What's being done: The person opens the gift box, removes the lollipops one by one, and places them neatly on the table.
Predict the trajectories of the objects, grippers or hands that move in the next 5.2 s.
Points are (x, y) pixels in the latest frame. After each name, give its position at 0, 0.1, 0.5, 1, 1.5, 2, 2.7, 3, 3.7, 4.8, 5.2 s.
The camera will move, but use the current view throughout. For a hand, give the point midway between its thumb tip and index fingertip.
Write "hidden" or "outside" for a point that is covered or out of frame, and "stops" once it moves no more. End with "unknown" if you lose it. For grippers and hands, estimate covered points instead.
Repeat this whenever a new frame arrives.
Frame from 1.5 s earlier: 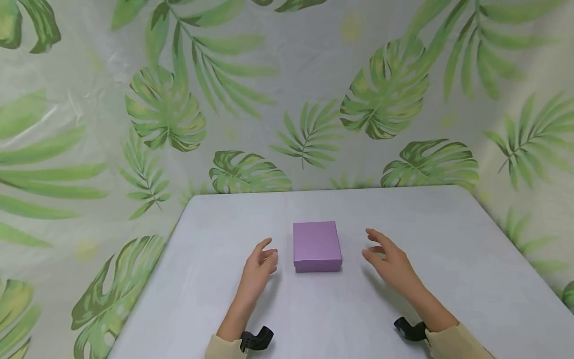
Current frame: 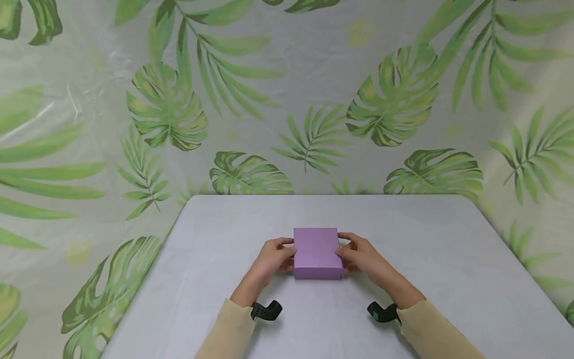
purple gift box lid: (317, 249) (317, 248) (318, 248) (318, 246) (318, 243) (317, 239) (307, 227) (294, 235) (269, 243) (246, 259) (244, 259)
left hand: (299, 244) (300, 244) (300, 244) (301, 241) (300, 238) (296, 228) (286, 218) (273, 225) (247, 238) (230, 254) (228, 255)
right hand: (339, 241) (339, 241) (340, 240) (341, 239) (342, 234) (341, 228) (337, 229) (329, 234) (294, 249) (260, 266) (258, 268)

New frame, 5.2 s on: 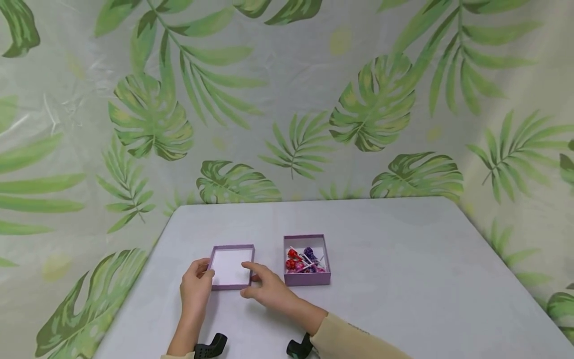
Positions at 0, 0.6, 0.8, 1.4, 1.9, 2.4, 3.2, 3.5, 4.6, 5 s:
left hand: (216, 264) (214, 263) (211, 261) (217, 250) (262, 255) (282, 251) (291, 254) stops
right hand: (246, 276) (248, 273) (250, 270) (256, 256) (281, 241) (299, 239) (303, 251) (303, 253) (318, 259) (318, 263)

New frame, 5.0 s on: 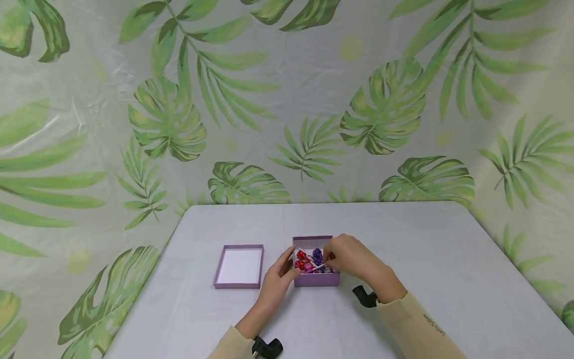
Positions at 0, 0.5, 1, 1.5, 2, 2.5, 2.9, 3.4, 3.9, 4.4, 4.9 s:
pink lollipop: hidden (328, 268) (326, 258) (333, 242) (343, 236) (346, 242) (343, 246) stops
right hand: (328, 264) (329, 262) (331, 249) (342, 234) (353, 228) (356, 233) (353, 237) (356, 241) (357, 245) (359, 245) (363, 236)

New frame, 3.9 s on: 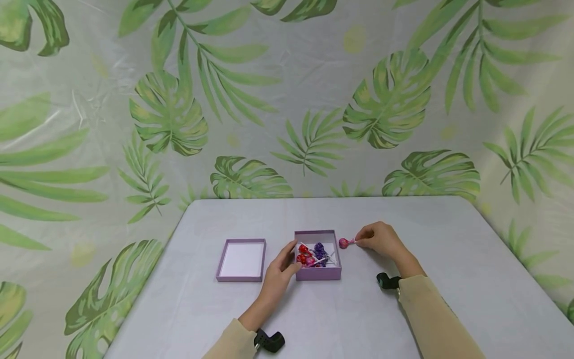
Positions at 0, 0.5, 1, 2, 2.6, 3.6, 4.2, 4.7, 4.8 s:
right hand: (359, 240) (361, 241) (365, 232) (336, 238) (323, 253) (324, 258) (321, 257) stops

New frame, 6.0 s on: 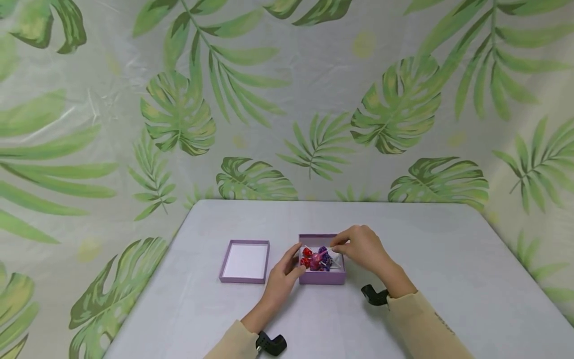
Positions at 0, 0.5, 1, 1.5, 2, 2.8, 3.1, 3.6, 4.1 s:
pink lollipop: (317, 257) (327, 247) (339, 238) (352, 238) (354, 251) (352, 259) (350, 259) (350, 257) (352, 255)
right hand: (335, 247) (346, 238) (359, 231) (371, 231) (370, 243) (370, 252) stops

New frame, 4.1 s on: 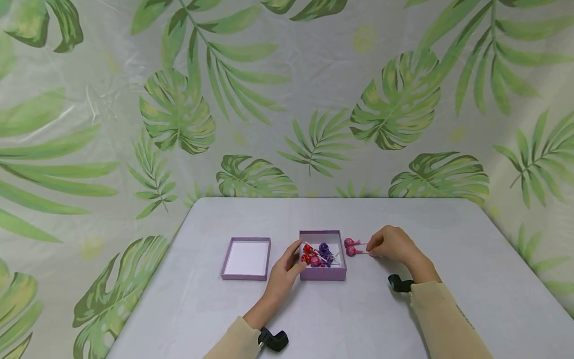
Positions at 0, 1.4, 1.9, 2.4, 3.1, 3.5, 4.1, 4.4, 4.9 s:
right hand: (371, 251) (372, 238) (356, 242) (338, 247) (317, 259) stops

